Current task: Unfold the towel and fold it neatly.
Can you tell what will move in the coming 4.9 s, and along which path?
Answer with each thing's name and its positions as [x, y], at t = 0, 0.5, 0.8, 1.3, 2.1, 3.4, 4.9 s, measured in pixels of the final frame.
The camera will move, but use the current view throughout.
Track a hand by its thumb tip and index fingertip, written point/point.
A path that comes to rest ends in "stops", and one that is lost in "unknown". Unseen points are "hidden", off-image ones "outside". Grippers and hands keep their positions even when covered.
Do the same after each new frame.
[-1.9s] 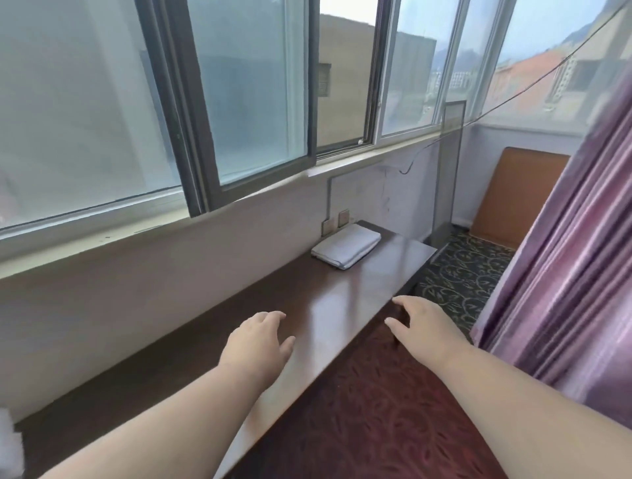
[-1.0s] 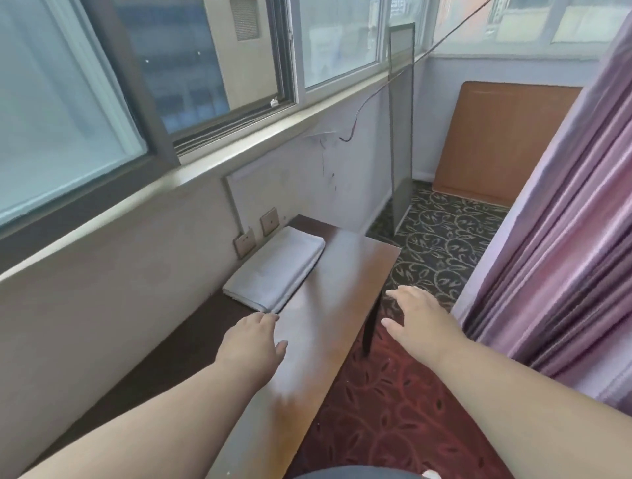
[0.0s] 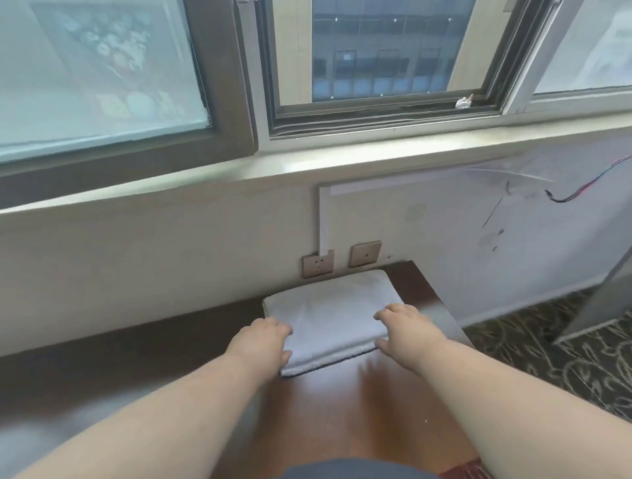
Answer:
white folded towel: [334, 319] [337, 316] [337, 316] [344, 321] [287, 339] hidden outside
left hand: [290, 348]/[289, 327] [310, 354]/[315, 343] [318, 357]/[311, 341] [297, 337]/[295, 327] [208, 371]/[167, 381] unknown
right hand: [376, 338]/[375, 313] [389, 329]/[378, 322] [383, 340]/[377, 318] [395, 309]/[394, 304] [329, 295]/[353, 269] unknown

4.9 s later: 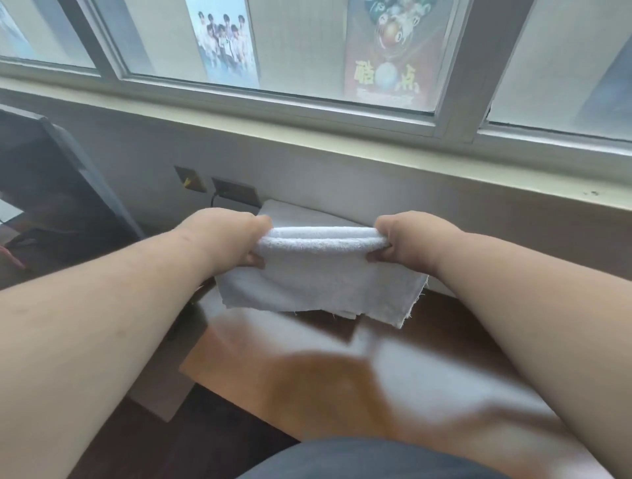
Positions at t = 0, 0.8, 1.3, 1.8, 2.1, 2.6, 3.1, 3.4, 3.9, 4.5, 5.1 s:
white folded towel: [322, 272] [323, 186] [344, 222] [332, 228] [313, 225] [301, 231] [312, 233] [312, 234] [308, 228] [314, 233] [304, 234]
left hand: [265, 258]/[252, 234] [261, 169]/[282, 155] [336, 225]/[335, 211] [326, 235]/[335, 220] [319, 256]/[343, 256] [309, 306]/[329, 270] [289, 287]/[291, 260] [264, 254]/[256, 246] [264, 208]/[274, 209] [269, 201]/[275, 215] [262, 206]/[250, 202]
right hand: [366, 255]/[391, 243] [377, 183]/[372, 177] [351, 225]/[363, 206] [390, 205]/[346, 220] [363, 239]/[357, 241] [327, 216]/[336, 200] [299, 264]/[296, 227] [297, 254]/[300, 230] [274, 231]/[278, 204] [270, 251]/[263, 221] [327, 239]/[349, 229]

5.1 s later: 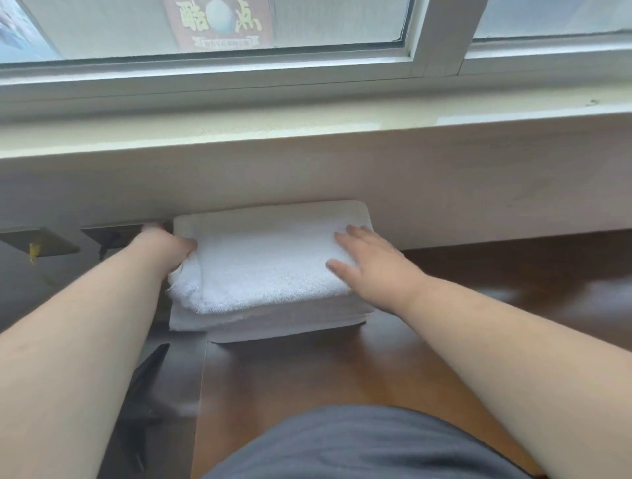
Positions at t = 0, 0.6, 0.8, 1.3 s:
left hand: [193, 242]/[170, 243] [259, 306]/[251, 255] [275, 267]/[276, 237] [256, 247]/[256, 217]
right hand: [328, 262]/[337, 231] [314, 294]/[313, 243] [287, 257]/[281, 227] [301, 242]/[310, 216]

